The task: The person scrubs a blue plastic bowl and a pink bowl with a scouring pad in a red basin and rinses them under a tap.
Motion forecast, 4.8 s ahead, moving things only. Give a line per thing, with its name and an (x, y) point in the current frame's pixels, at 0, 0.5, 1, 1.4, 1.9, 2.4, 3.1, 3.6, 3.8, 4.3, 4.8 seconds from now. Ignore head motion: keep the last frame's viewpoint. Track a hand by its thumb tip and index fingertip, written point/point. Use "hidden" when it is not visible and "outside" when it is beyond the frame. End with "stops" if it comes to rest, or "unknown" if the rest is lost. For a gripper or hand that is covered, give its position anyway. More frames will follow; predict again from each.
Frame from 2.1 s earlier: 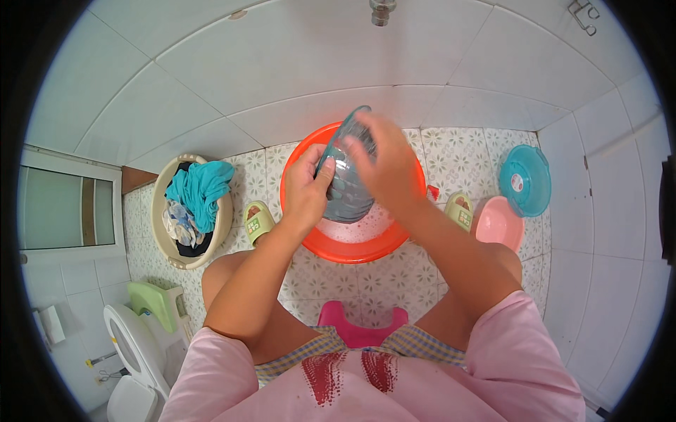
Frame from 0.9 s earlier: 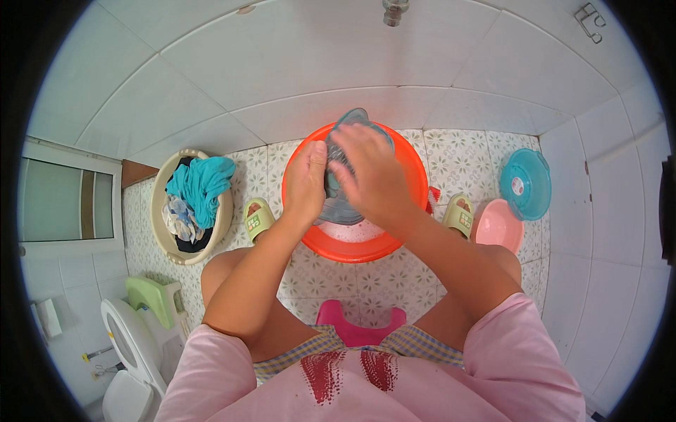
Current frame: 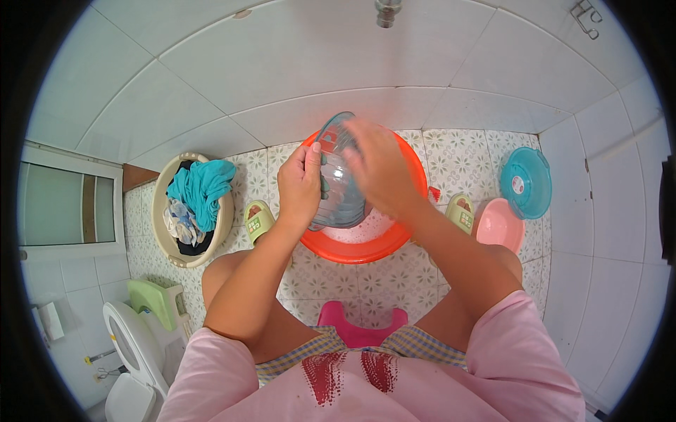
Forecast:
translucent blue ribbed bowl: (340, 174) (340, 169) (337, 167) (334, 165) (341, 167) (338, 167) (345, 155) (345, 159) (343, 158) (357, 164) (360, 169)
steel wool scouring pad: (350, 143) (322, 169) (339, 149) (355, 140) (368, 127) (377, 146) (395, 119) (382, 123) (347, 150) (384, 120) (387, 123)
left hand: (318, 144)/(324, 162) (307, 138)/(319, 153) (293, 133)/(307, 152) (293, 133)/(308, 148) (295, 134)/(308, 151) (293, 131)/(307, 146) (300, 132)/(315, 138) (320, 151)/(331, 151) (324, 152)/(335, 152) (337, 163)/(340, 172) (338, 164)/(341, 174)
right hand: (355, 145)/(359, 120) (335, 170)/(329, 139) (345, 158)/(343, 125) (352, 156)/(355, 125) (358, 148)/(364, 125) (367, 148)/(377, 128) (387, 121)/(399, 106) (371, 132)/(380, 104) (344, 156)/(346, 127) (369, 127)/(376, 106) (376, 123)/(380, 109)

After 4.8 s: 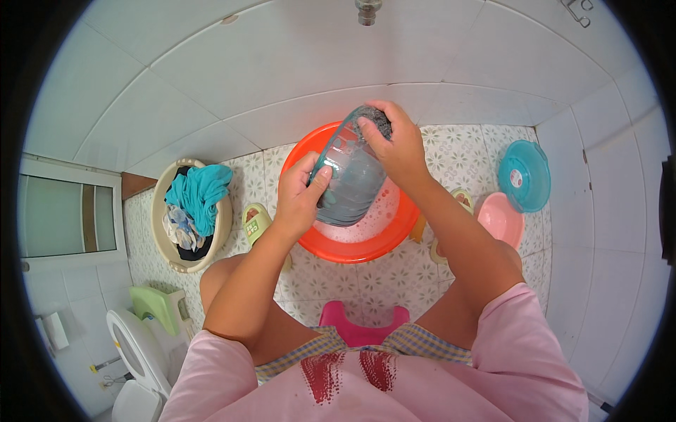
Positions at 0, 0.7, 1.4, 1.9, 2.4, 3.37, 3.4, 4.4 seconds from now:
translucent blue ribbed bowl: (351, 169) (347, 161) (345, 192) (340, 178) (339, 172) (347, 173) (346, 173) (335, 174)
steel wool scouring pad: (376, 122) (384, 113) (355, 140) (344, 167) (337, 172) (374, 125) (372, 126) (366, 130)
left hand: (329, 166)/(332, 175) (323, 162)/(330, 165) (346, 178)/(344, 149) (347, 188)/(347, 149) (348, 194)/(345, 145) (346, 204)/(356, 152) (347, 204)/(355, 152) (331, 162)/(338, 145)
right hand: (365, 122)/(369, 109) (375, 114)/(375, 100) (350, 142)/(354, 124) (339, 168)/(340, 144) (336, 174)/(337, 152) (361, 128)/(366, 113) (359, 132)/(365, 115) (355, 147)/(359, 122)

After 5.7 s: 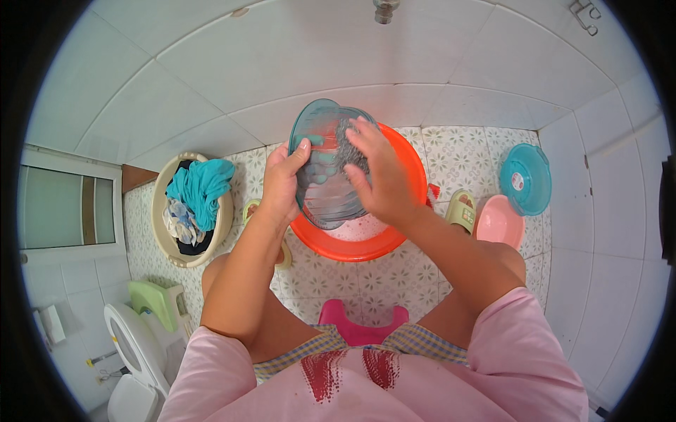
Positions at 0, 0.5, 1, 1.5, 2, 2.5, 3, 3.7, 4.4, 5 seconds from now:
translucent blue ribbed bowl: (333, 165) (336, 170) (344, 169) (349, 172) (354, 170) (356, 170) (367, 171) (344, 174) (351, 173) (342, 173)
steel wool scouring pad: (354, 148) (364, 135) (369, 124) (365, 139) (344, 169) (375, 142) (394, 123) (358, 151) (377, 140) (331, 172)
left hand: (308, 138)/(318, 141) (307, 139)/(319, 142) (317, 142)/(328, 145) (352, 176)/(353, 158) (363, 200)/(358, 167) (367, 207)/(363, 171) (369, 206)/(368, 172) (350, 173)/(350, 162) (345, 177)/(356, 153) (323, 140)/(335, 152)
right hand: (352, 162)/(357, 126) (358, 151)/(364, 118) (359, 147)/(361, 113) (362, 143)/(365, 118) (350, 162)/(352, 135) (365, 141)/(375, 123) (378, 126)/(386, 111) (359, 144)/(364, 124) (376, 134)/(379, 124) (343, 179)/(335, 152)

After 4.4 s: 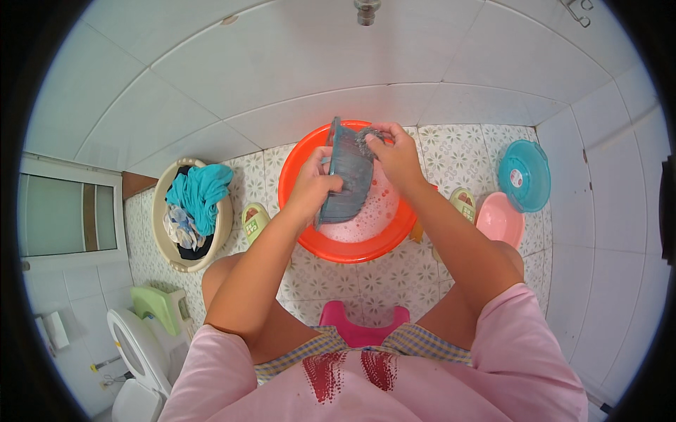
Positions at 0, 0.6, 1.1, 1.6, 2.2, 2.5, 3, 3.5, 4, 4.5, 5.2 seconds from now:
steel wool scouring pad: (371, 141) (325, 174) (341, 158) (358, 141) (332, 158) (318, 167) (346, 148) (373, 130) (372, 137) (353, 153) (392, 108)
left hand: (339, 179)/(349, 155) (317, 143)/(329, 155) (310, 140)/(323, 153) (311, 143)/(320, 156) (303, 136)/(313, 150) (310, 138)/(322, 147) (305, 133)/(319, 145) (314, 142)/(326, 153) (319, 146)/(335, 166) (325, 149)/(336, 173) (290, 139)/(319, 148)
right hand: (370, 135)/(373, 126) (337, 181)/(328, 155) (340, 177)/(328, 151) (347, 161)/(340, 132) (340, 172)/(329, 146) (333, 181)/(322, 156) (340, 172)/(332, 145) (356, 145)/(361, 116) (356, 145)/(365, 120) (351, 148)/(358, 124) (385, 117)/(393, 89)

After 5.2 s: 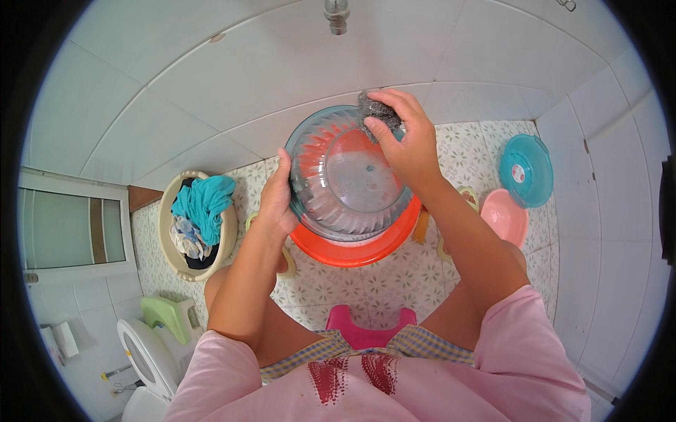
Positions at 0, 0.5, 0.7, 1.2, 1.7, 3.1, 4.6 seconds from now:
translucent blue ribbed bowl: (349, 172) (343, 176) (347, 175) (338, 173) (338, 170) (338, 151) (337, 196)
steel wool scouring pad: (377, 113) (352, 151) (353, 153) (355, 158) (349, 158) (408, 129) (381, 192)
left hand: (283, 149)/(312, 156) (284, 149)/(308, 158) (282, 149)/(306, 156) (283, 149)/(307, 156) (277, 147)/(304, 154) (320, 193)/(317, 155) (324, 184)/(310, 172)
right hand: (371, 122)/(377, 94) (343, 162)/(338, 141) (340, 172)/(334, 153) (349, 165)/(351, 150) (355, 160)/(355, 146) (411, 115)/(402, 116) (378, 195)/(384, 181)

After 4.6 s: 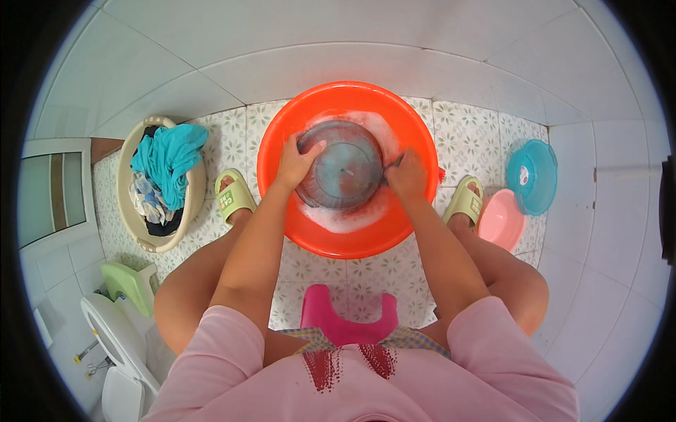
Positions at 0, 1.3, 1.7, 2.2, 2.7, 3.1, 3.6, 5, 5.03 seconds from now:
translucent blue ribbed bowl: (340, 165) (356, 167) (357, 168) (366, 167) (366, 169) stops
steel wool scouring pad: (392, 169) (362, 169) (359, 171) (388, 166) (377, 162) (376, 160) (385, 164) (402, 163) (409, 163)
left hand: (328, 148)/(310, 130) (366, 195)/(337, 142) (366, 197)/(336, 144) (371, 201)/(350, 144) (372, 199)/(350, 146) (371, 195)/(349, 145) (360, 185)/(363, 155) (319, 160)/(324, 166) (324, 160)/(327, 166)
right hand: (388, 171)/(398, 156) (365, 172)/(363, 154) (365, 173)/(356, 164) (384, 175)/(385, 156) (380, 165)/(378, 154) (375, 164)/(372, 151) (385, 172)/(387, 154) (387, 163)/(405, 152) (391, 162)/(407, 152)

